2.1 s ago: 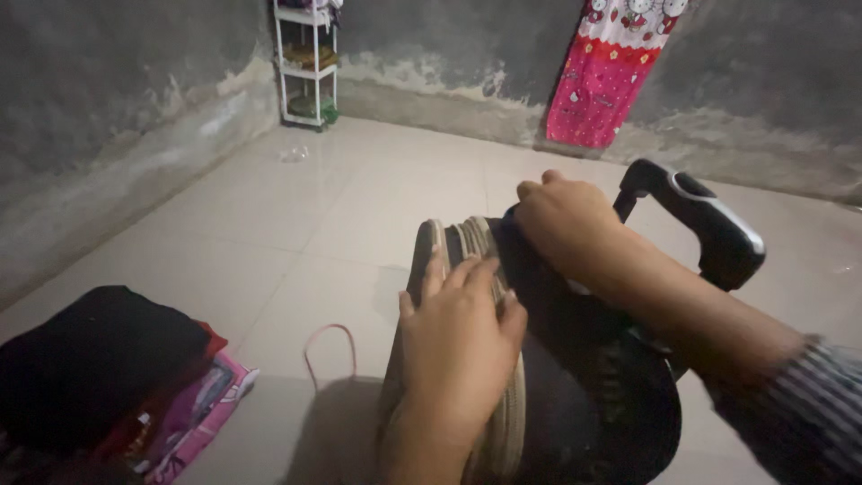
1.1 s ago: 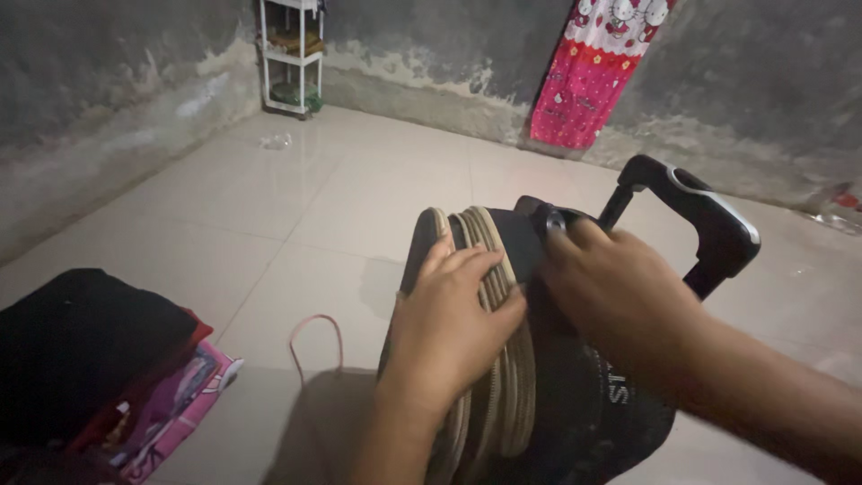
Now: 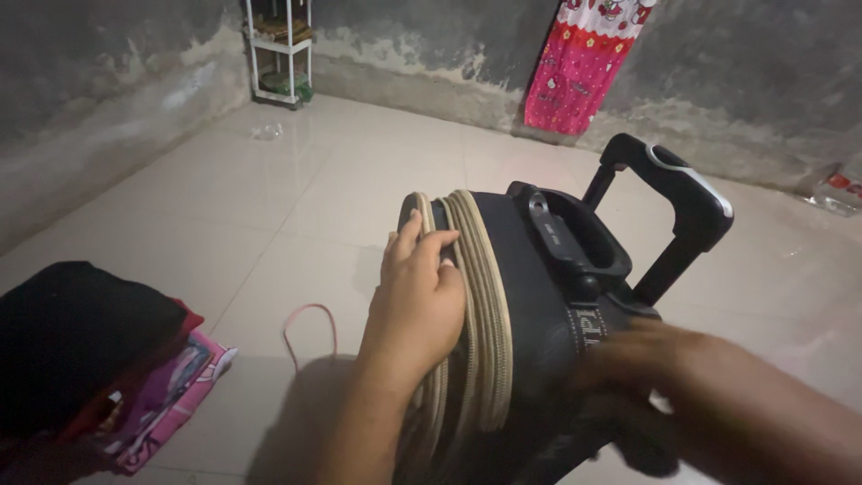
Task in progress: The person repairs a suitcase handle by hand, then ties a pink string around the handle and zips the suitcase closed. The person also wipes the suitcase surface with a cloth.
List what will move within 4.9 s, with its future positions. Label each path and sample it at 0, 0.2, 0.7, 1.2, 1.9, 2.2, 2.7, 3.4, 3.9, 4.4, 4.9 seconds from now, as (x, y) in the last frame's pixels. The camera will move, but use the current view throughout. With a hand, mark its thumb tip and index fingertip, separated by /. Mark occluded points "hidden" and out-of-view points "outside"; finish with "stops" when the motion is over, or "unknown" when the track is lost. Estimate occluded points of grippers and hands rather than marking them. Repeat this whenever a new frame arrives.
black wiping cloth: (613, 411) (531, 338) outside outside (607, 484) (598, 337) (581, 344) (520, 371) (499, 282) (503, 455) (458, 288)
left hand: (448, 264)/(450, 235) (445, 264)/(450, 238) (464, 285)/(466, 250) (540, 461)/(525, 331) (481, 372)/(458, 315) (464, 370)/(454, 321) (460, 364)/(451, 320) (463, 362)/(453, 319) (412, 357)/(429, 313) (452, 365)/(390, 299) (438, 365)/(422, 294)
right hand: (603, 387)/(578, 365) (560, 356)/(548, 320) outside outside outside (619, 430)/(611, 371) (596, 378)/(598, 331) (523, 403)/(535, 343) (494, 257)/(487, 221) (559, 444)/(536, 396) (452, 279)/(436, 267)

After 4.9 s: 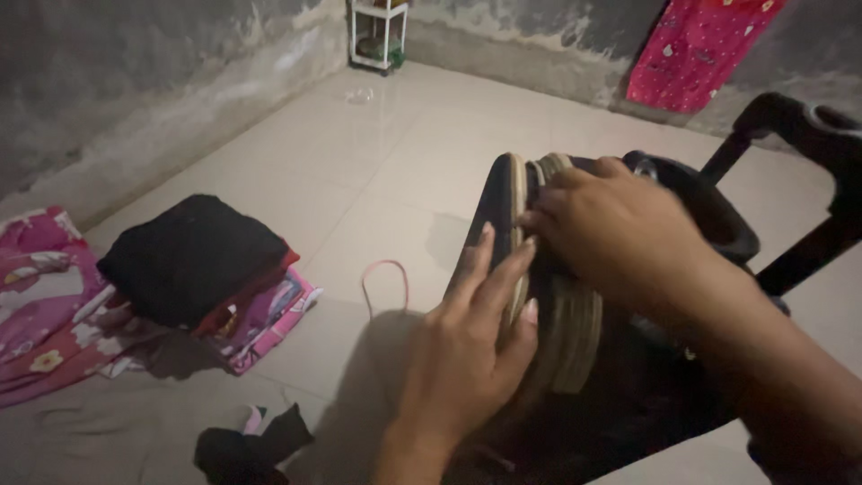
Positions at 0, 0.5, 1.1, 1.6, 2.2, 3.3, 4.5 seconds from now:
pink string: (385, 264) (385, 264) (385, 264) (385, 264) (385, 264) (467, 416) (569, 318)
black wiping cloth: (552, 242) (583, 282) (602, 370) (651, 418) (613, 441) outside (697, 390)
left hand: (532, 308)/(524, 236) (523, 317)/(520, 247) (531, 319)/(535, 266) (546, 312)/(547, 257) (433, 367)/(422, 338) (480, 418)/(493, 438) (656, 348)/(625, 378)
right hand: (548, 233)/(531, 220) (566, 354)/(570, 315) (618, 360)/(595, 326) (653, 412)/(627, 367) (627, 452)/(611, 440) outside/(466, 460) (658, 328)/(657, 321)

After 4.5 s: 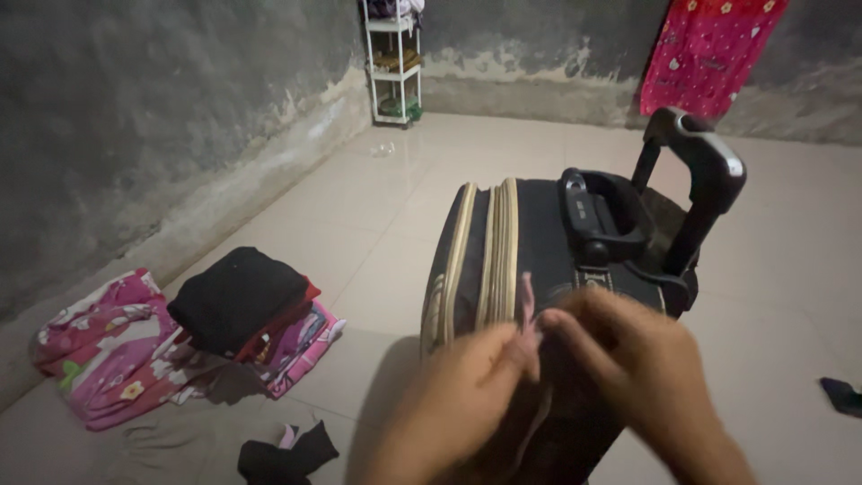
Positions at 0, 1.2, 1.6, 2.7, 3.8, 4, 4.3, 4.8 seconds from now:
pink string: (529, 327) (549, 223) (462, 195) (577, 250) (485, 241) (488, 227) (587, 263) (593, 285)
black wiping cloth: (586, 370) (577, 246) (546, 327) (677, 286) (584, 312) (619, 301) (647, 299) (670, 304)
left hand: (528, 335)/(523, 365) (535, 206)/(538, 227) (450, 185)/(485, 209) (567, 236)/(577, 266) (478, 209)/(506, 220) (488, 201)/(520, 225) (584, 235)/(582, 260) (588, 279)/(586, 275)
right hand: (547, 321)/(555, 316) (555, 200)/(542, 185) (531, 349)/(520, 303) (659, 269)/(627, 270) (556, 320)/(562, 300) (574, 301)/(584, 275) (600, 292)/(606, 272) (608, 290)/(610, 277)

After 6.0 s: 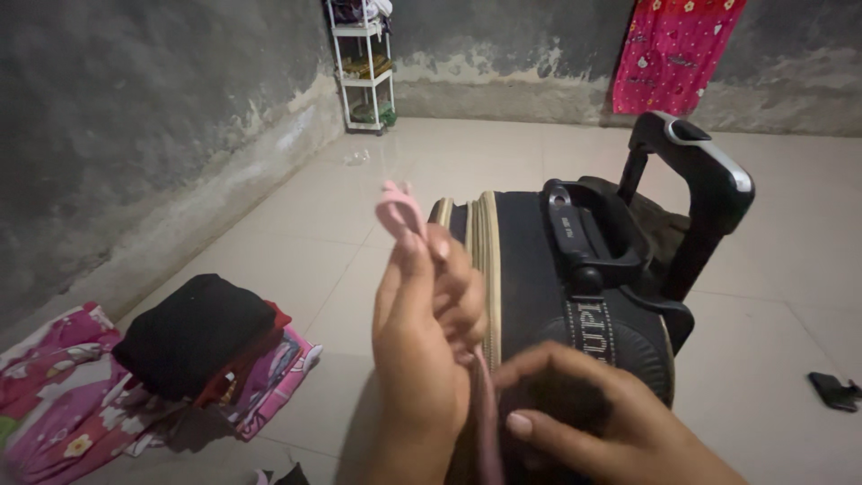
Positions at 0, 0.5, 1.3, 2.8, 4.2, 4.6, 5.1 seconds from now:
pink string: (407, 229) (399, 226) (605, 331) (616, 312) (442, 244) (486, 249) (477, 264)
black wiping cloth: (559, 401) (576, 392) (699, 341) (691, 339) (618, 392) (690, 399) (736, 466)
left hand: (406, 237)/(444, 256) (393, 229)/(436, 255) (608, 354)/(592, 396) (606, 336)/(636, 355) (430, 237)/(469, 249) (489, 250)/(502, 242) (480, 265)/(515, 290)
right hand: (522, 426)/(503, 389) (517, 410)/(517, 394) (630, 337)/(641, 321) (628, 331)/(638, 304) (569, 377)/(552, 366) (632, 380)/(615, 369) (673, 449)/(684, 443)

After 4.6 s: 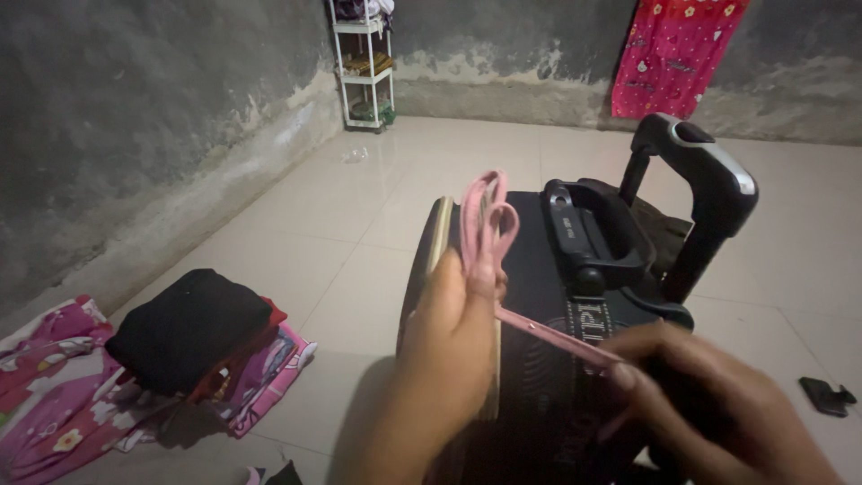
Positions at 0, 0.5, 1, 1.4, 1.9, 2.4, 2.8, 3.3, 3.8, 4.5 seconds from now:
pink string: (485, 249) (476, 264) (505, 259) (562, 273) (605, 307) (611, 419) (571, 332) (572, 285) (619, 368) (565, 285)
black wiping cloth: (687, 401) (734, 468) (779, 407) (669, 365) (677, 372) (713, 397) (678, 414) (682, 413) (705, 381) (679, 395)
left hand: (488, 250)/(501, 242) (480, 266)/(514, 290) (498, 273)/(511, 291) (551, 307)/(562, 331) (557, 329)/(607, 362) (567, 421)/(534, 437) (571, 343)/(552, 332) (541, 285)/(549, 296) (581, 328)/(618, 351) (533, 302)/(553, 291)
right hand: (629, 382)/(613, 371) (671, 451)/(681, 445) (704, 400)/(686, 355) (601, 355)/(598, 333) (624, 366)/(617, 350) (637, 389)/(638, 379) (616, 380)/(608, 338) (597, 370)/(595, 343) (637, 352)/(617, 328) (607, 372)/(600, 346)

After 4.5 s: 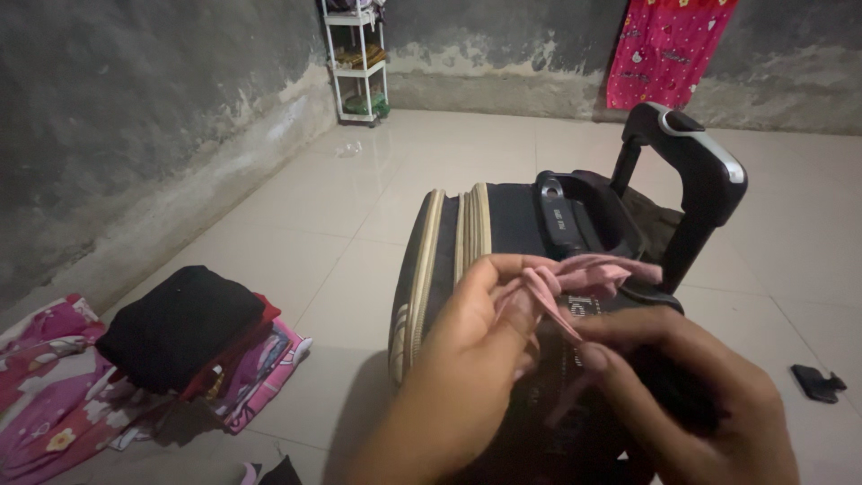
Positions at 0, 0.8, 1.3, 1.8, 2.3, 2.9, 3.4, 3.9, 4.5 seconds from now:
pink string: (559, 280) (576, 394) (527, 272) (571, 399) (552, 282) (582, 291) (564, 274) (559, 282) (564, 293)
black wiping cloth: (673, 391) (691, 351) (656, 396) (700, 354) (671, 365) (681, 346) (642, 342) (642, 341) (630, 348)
left hand: (527, 299)/(547, 287) (570, 359)/(563, 344) (483, 259)/(516, 270) (574, 380)/(564, 379) (528, 271)/(542, 254) (558, 291)/(582, 297) (561, 286)/(564, 269) (567, 306)/(559, 274) (578, 321)/(562, 289)
right hand: (602, 368)/(594, 342) (625, 335)/(628, 322) (582, 378)/(574, 349) (630, 330)/(624, 320) (594, 342)/(597, 324) (610, 305)/(614, 288) (578, 315)/(594, 286) (582, 318)/(590, 289) (581, 321)/(603, 299)

